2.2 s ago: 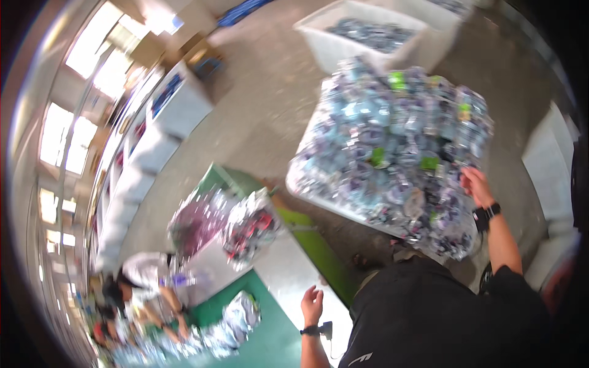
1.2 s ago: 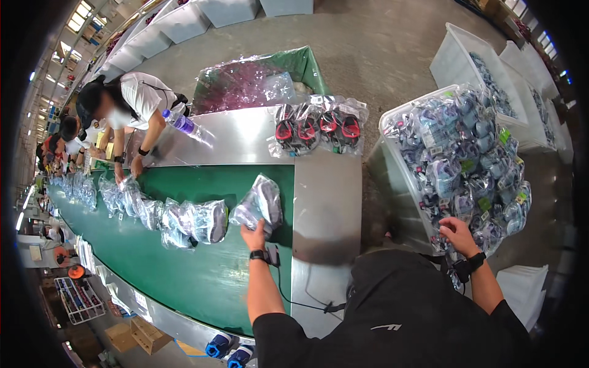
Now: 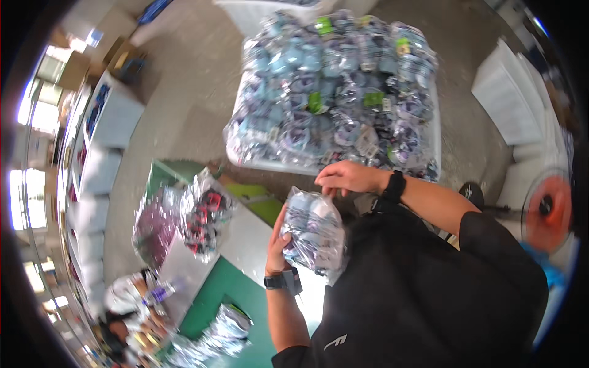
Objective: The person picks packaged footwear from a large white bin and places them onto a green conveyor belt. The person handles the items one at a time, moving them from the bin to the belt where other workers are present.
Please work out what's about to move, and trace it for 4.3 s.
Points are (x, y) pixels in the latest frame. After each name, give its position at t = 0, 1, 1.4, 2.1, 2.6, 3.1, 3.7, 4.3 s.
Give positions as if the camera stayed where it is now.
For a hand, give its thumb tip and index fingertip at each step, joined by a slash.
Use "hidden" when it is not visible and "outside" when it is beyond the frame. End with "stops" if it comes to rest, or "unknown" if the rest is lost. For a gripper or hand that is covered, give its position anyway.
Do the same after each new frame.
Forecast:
bagged pair of light blue shoes: (313, 230) (417, 92) (411, 94) (403, 93) (412, 95) stops
bagged pair of light blue shoes: (230, 327) hidden hidden hidden hidden hidden hidden (245, 307)
left hand: (289, 236)/(289, 208) (297, 236)/(296, 233) (301, 244)/(298, 240) (285, 259)/(282, 255) (292, 262)/(289, 258) (293, 256)/(291, 252) (293, 262)/(290, 258) (252, 297)/(242, 302)
right hand: (321, 184)/(318, 188) (424, 115)/(423, 119) (420, 114)/(418, 121) (404, 106)/(407, 108) (424, 108)/(423, 112) (425, 110)/(426, 114) (431, 110)/(437, 112) (444, 155)/(445, 160)

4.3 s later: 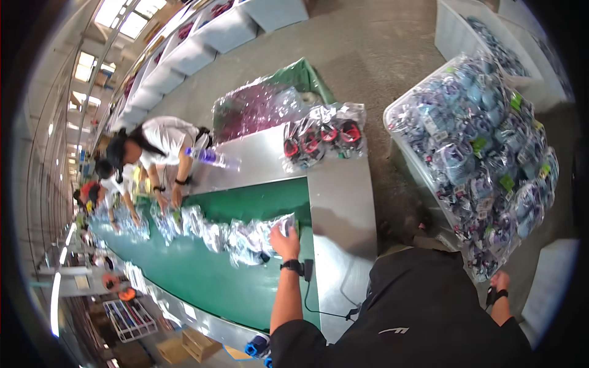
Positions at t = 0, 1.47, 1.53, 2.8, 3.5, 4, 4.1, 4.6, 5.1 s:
bagged pair of light blue shoes: (277, 231) (338, 204) (347, 203) (512, 179) stops
bagged pair of light blue shoes: (248, 243) (248, 243) (248, 243) (248, 243) (248, 243) (283, 237) (283, 237) (333, 230) (380, 220)
left hand: (291, 229)/(278, 224) (331, 224)/(320, 217) (341, 221)/(333, 207) (363, 226)/(361, 217) (267, 243)/(251, 240) (284, 247)/(280, 252) (286, 247)/(280, 251) (329, 258)/(308, 253) (348, 228)/(349, 213)
right hand: (499, 270)/(497, 273) (457, 216)/(454, 212) (457, 212)/(454, 208) (504, 191)/(499, 191) (487, 197)/(483, 194) (462, 199)/(458, 198) (457, 201)/(454, 200) (454, 207)/(450, 205) (435, 200)/(429, 200)

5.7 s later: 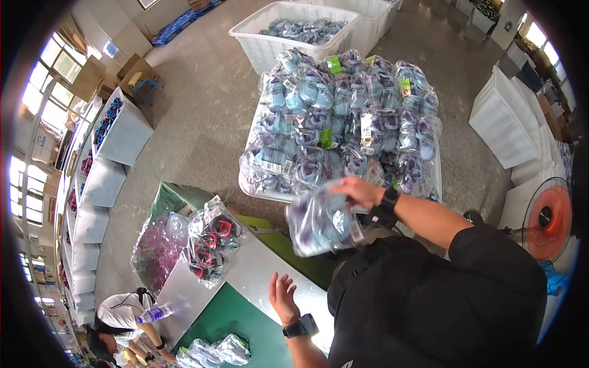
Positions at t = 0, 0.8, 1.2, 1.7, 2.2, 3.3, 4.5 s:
bagged pair of light blue shoes: (322, 221) (346, 125) stops
bagged pair of light blue shoes: (232, 350) (232, 350) (238, 338) (238, 331) (243, 318) (303, 274) (313, 124)
left hand: (279, 282)/(278, 274) (270, 309)/(262, 311) (241, 342)/(232, 352) (254, 331)/(250, 345) (258, 323)/(253, 331) (282, 298)/(283, 285) (290, 303)/(286, 298)
right hand: (332, 186)/(326, 192) (352, 185)/(350, 189) (356, 178)/(356, 182) (343, 194)/(345, 196) (346, 203)/(348, 204) (315, 222)/(317, 227) (322, 172)/(322, 177)

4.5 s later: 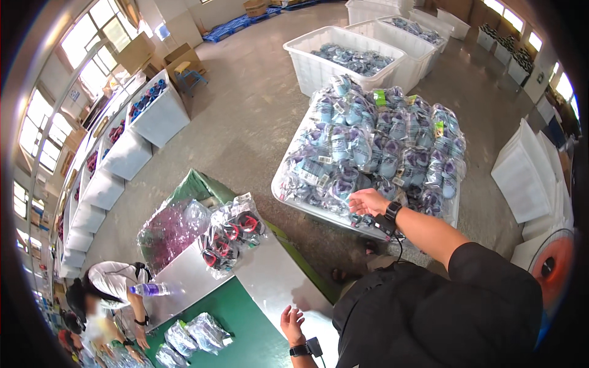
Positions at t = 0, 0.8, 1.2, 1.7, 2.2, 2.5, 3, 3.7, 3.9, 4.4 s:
bagged pair of light blue shoes: (350, 145) (350, 145) (350, 145) (350, 145) (351, 144) (348, 144) (337, 120) (336, 131) stops
bagged pair of light blue shoes: (210, 333) (216, 326) (222, 318) (269, 306) (268, 301) (266, 304) (264, 308) (291, 284) (305, 265) (309, 243)
left hand: (293, 310)/(290, 306) (217, 332)/(207, 339) (219, 330)/(211, 339) (276, 327)/(262, 330) (276, 312)/(259, 321) (274, 315)/(261, 320) (270, 319)/(269, 322) (275, 303)/(278, 299) (280, 282)/(283, 275) (297, 257)/(292, 252)
right hand: (353, 193)/(351, 197) (374, 207)/(374, 211) (370, 219)/(371, 222) (362, 223)/(363, 225) (363, 161)/(370, 162) (357, 157)/(360, 165) (342, 138)/(340, 144) (329, 203)/(327, 207) (320, 226)/(318, 218) (327, 267)/(307, 242)

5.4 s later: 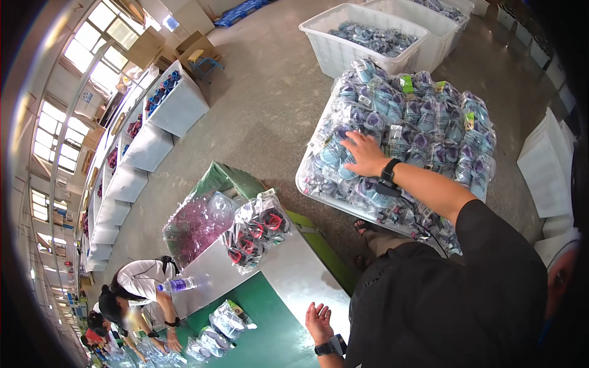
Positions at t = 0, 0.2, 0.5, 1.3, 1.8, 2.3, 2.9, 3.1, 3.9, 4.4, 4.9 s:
bagged pair of light blue shoes: (231, 319) (231, 319) (231, 319) (236, 312) (249, 304) (288, 293) (313, 274) (347, 262) (385, 176) (385, 177) (380, 182)
left hand: (311, 307)/(313, 302) (312, 309)/(312, 304) (316, 307)/(315, 304) (244, 317)/(238, 323) (255, 311)/(252, 316) (296, 314)/(288, 315) (314, 290)/(296, 288) (335, 282)/(336, 270) (330, 300)/(329, 295) (323, 303)/(321, 299) (261, 318)/(252, 322)
right hand: (350, 164)/(345, 143) (345, 171)/(337, 150) (347, 166)/(337, 151) (400, 195)/(393, 186) (405, 218)/(398, 207) (385, 232)/(378, 224) (348, 295)/(331, 288) (353, 294)/(337, 288) (398, 187)/(395, 164) (393, 187)/(389, 164) (402, 201)/(391, 187)

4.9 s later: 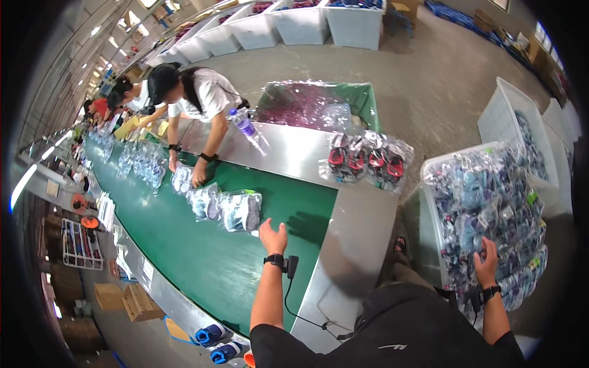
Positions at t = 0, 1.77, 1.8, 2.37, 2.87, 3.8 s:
bagged pair of light blue shoes: (240, 211) (285, 216) (289, 213) (324, 231) (359, 221) (487, 272)
left hand: (282, 226)/(269, 220) (286, 229)/(273, 226) (290, 229)/(275, 224) (319, 241)/(294, 238) (353, 234)/(332, 218) (373, 272)/(375, 259)
right hand: (479, 255)/(484, 238) (453, 274)/(456, 263) (454, 274)/(457, 263) (447, 276)/(449, 264) (440, 269)/(442, 254) (491, 284)/(497, 272)

